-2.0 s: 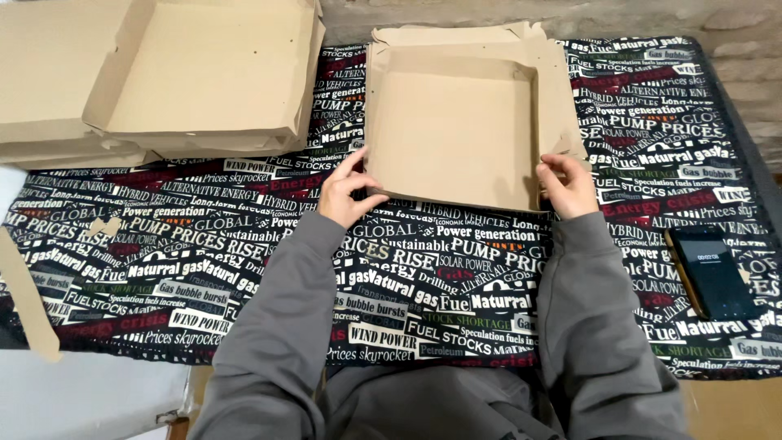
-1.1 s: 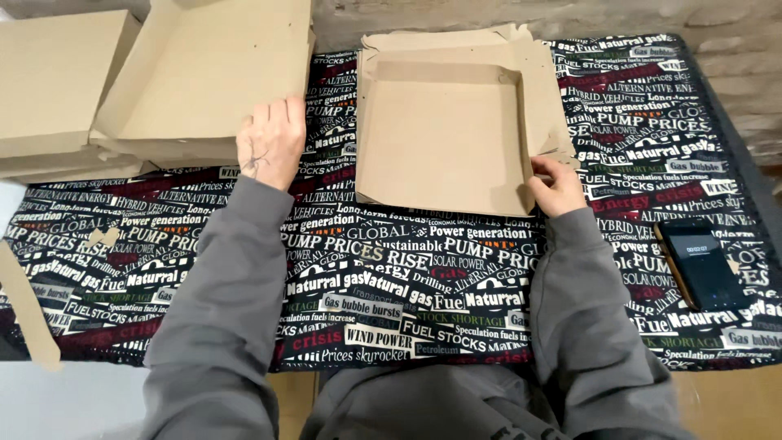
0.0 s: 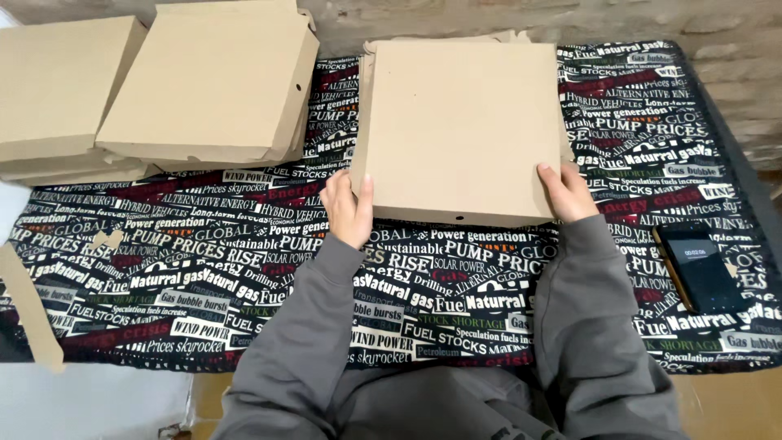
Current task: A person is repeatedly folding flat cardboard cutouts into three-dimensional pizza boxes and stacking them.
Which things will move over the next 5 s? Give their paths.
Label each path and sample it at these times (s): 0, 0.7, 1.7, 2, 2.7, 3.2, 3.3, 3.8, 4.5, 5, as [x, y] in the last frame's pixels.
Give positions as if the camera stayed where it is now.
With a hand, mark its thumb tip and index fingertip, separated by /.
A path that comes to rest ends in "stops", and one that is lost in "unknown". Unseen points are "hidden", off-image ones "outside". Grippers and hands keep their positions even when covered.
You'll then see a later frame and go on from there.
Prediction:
brown cardboard pizza box lid: [462, 127] [447, 129] [416, 202] [416, 201] [413, 207] [421, 203] [423, 199] [428, 198] [458, 148] [444, 131]
left hand: [370, 181]/[364, 188] [351, 166]/[359, 178] [304, 159]/[295, 151] [274, 165]/[307, 143] [303, 162]/[310, 152] [310, 164]/[295, 144] [309, 164]/[296, 145] [305, 159]/[301, 145] [395, 237]/[363, 150] [386, 198]/[351, 148]
right hand: [536, 165]/[542, 167] [524, 163]/[528, 162] [508, 187]/[508, 172] [507, 192]/[507, 177] [500, 192]/[498, 173] [512, 190]/[506, 177] [512, 189]/[504, 176] [516, 191]/[515, 160] [543, 165]/[549, 151] [535, 179]/[533, 144]

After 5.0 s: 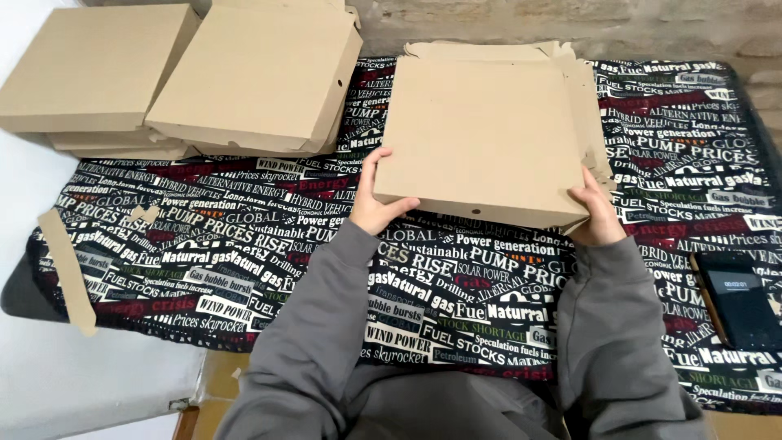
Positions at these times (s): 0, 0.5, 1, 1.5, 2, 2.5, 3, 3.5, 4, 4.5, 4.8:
brown cardboard pizza box lid: [481, 137] [291, 90] [260, 79] [253, 70] [244, 46] stops
brown foldable cardboard pizza box lid: [513, 107] [513, 107] [513, 107] [513, 107] [513, 107] [509, 118] [504, 123] [490, 137] [490, 138] [479, 129] [469, 135]
left hand: [414, 199]/[384, 147] [215, 162]/[178, 113] [185, 130]/[123, 108] [339, 139]/[334, 123] [334, 115]/[326, 91] [403, 180]/[407, 164] [404, 160]/[413, 165] [426, 236]/[429, 217] [430, 216]/[423, 208] [396, 184]/[392, 178] [372, 187]/[365, 176]
right hand: [567, 193]/[568, 158] [566, 188]/[543, 168] [550, 194]/[532, 175] [539, 200]/[528, 181] [527, 203]/[525, 183] [524, 202]/[526, 183] [520, 198]/[529, 166] [522, 188]/[539, 189] [501, 203]/[516, 202] [554, 182]/[558, 170] [561, 186]/[567, 183]

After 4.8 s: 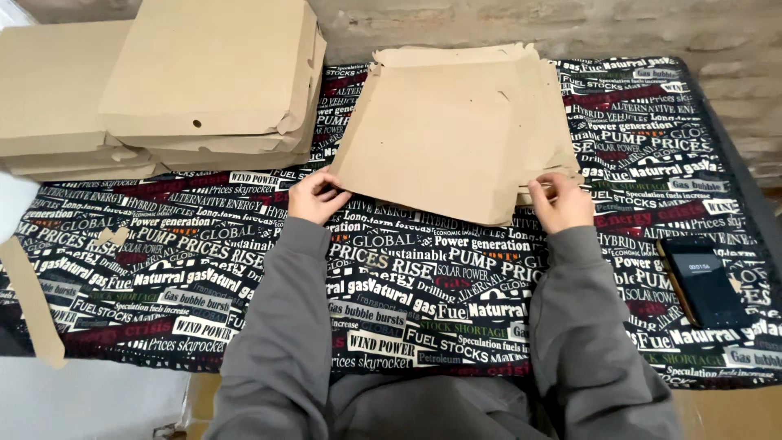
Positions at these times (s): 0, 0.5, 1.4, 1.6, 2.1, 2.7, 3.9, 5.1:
brown foldable cardboard pizza box lid: [430, 144] [429, 162] [430, 153] [428, 155] [428, 156] [428, 149] [423, 225] [423, 224]
left hand: [349, 196]/[341, 185] [351, 205]/[344, 175] [479, 251]/[463, 250] [478, 253]/[462, 252] [477, 241]/[457, 241] [478, 240]/[471, 243] [334, 147]/[336, 139] [330, 156]/[329, 138]
right hand: [533, 184]/[539, 180] [515, 217]/[497, 202] [483, 228]/[487, 214] [480, 229]/[486, 215] [476, 231]/[480, 218] [480, 212]/[484, 216] [515, 261]/[515, 271] [514, 252]/[516, 265]

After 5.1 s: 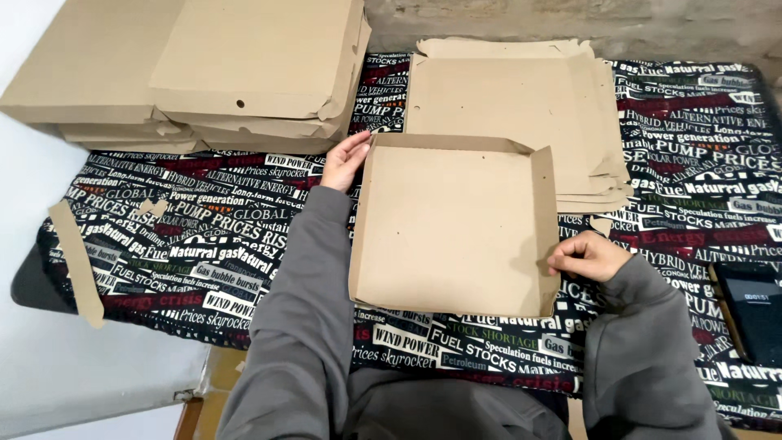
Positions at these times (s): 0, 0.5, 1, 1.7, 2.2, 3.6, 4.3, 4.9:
brown foldable cardboard pizza box lid: [455, 225] [452, 226] [449, 226] [453, 227] [452, 237] [459, 158] [252, 118] [213, 62]
left hand: [367, 148]/[367, 129] [368, 136]/[372, 135] [364, 129]/[371, 141] [366, 145]/[370, 138] [355, 138]/[369, 151] [332, 225]/[334, 189] [231, 214]/[195, 199] [269, 135]/[223, 143]
right hand: [549, 263]/[549, 276] [539, 259]/[525, 259] [543, 256]/[533, 219] [528, 250]/[534, 208] [529, 242]/[529, 204] [596, 201]/[565, 190] [555, 222]/[546, 209] [545, 222]/[540, 206]

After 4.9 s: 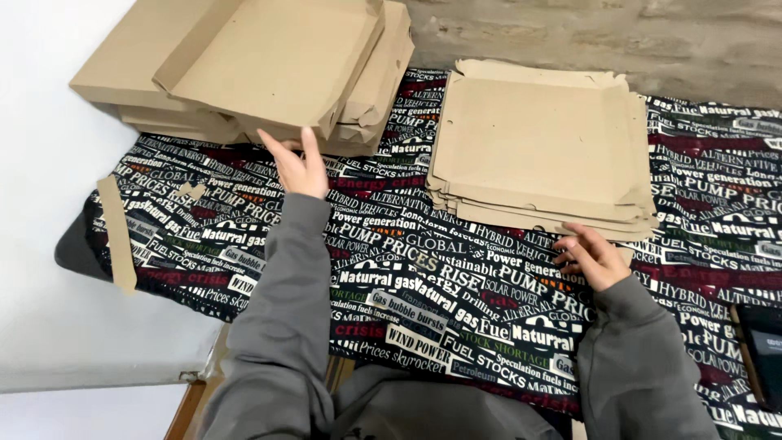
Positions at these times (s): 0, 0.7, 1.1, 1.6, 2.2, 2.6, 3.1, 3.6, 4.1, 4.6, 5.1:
brown foldable cardboard pizza box base: [540, 137] [541, 134] [546, 133] [542, 134] [531, 142] [510, 168] [545, 169] [569, 165] stops
left hand: [311, 131]/[267, 134] [462, 187]/[460, 185] [474, 196]/[474, 178] [476, 202]/[481, 183] [471, 176]/[478, 177] [429, 200]/[436, 201] [438, 169]/[434, 166] [535, 260]/[531, 254] [523, 242]/[517, 240] [520, 242]/[515, 235] [520, 247]/[523, 228]
right hand: [567, 242]/[563, 226] [564, 243]/[563, 225] [585, 236]/[591, 216] [578, 238]/[589, 214] [627, 234]/[672, 207] [605, 242]/[618, 205] [578, 251]/[593, 235] [559, 236]/[578, 228] [542, 241]/[545, 229] [535, 243]/[526, 240] [530, 245]/[522, 238]

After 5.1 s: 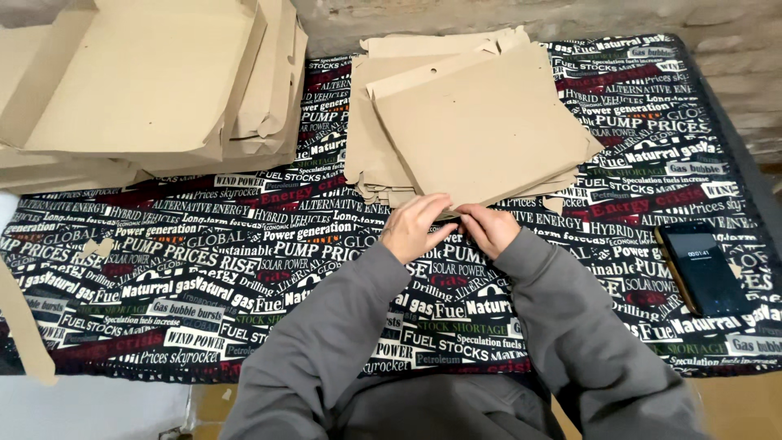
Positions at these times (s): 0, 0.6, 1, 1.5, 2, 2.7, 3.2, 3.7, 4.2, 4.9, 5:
brown foldable cardboard pizza box lid: [132, 76] [132, 76] [132, 76] [132, 76] [132, 76] [132, 76] [132, 76] [127, 71] [179, 48] [505, 88] [506, 94]
brown foldable cardboard pizza box base: [479, 128] [447, 179] [445, 253] [448, 263] [454, 257] [438, 128] [438, 128] [436, 127] [435, 132] hidden hidden
left hand: [454, 223]/[451, 203] [359, 264]/[356, 262] [328, 338]/[333, 332] [333, 347]/[336, 340] [345, 344]/[348, 337] [365, 197]/[361, 192] [283, 134]/[254, 111] [220, 132]/[205, 108] [185, 115]/[189, 107] [341, 170]/[332, 138] [361, 168]/[351, 146]
right hand: [464, 217]/[456, 212] [580, 165]/[579, 157] [548, 178]/[564, 159] [560, 167]/[540, 165] [564, 165]/[533, 162] [557, 168]/[551, 162] [536, 178]/[536, 170] [518, 183]/[526, 169] [525, 194]/[522, 176] [603, 176]/[573, 154] [588, 174]/[566, 159]

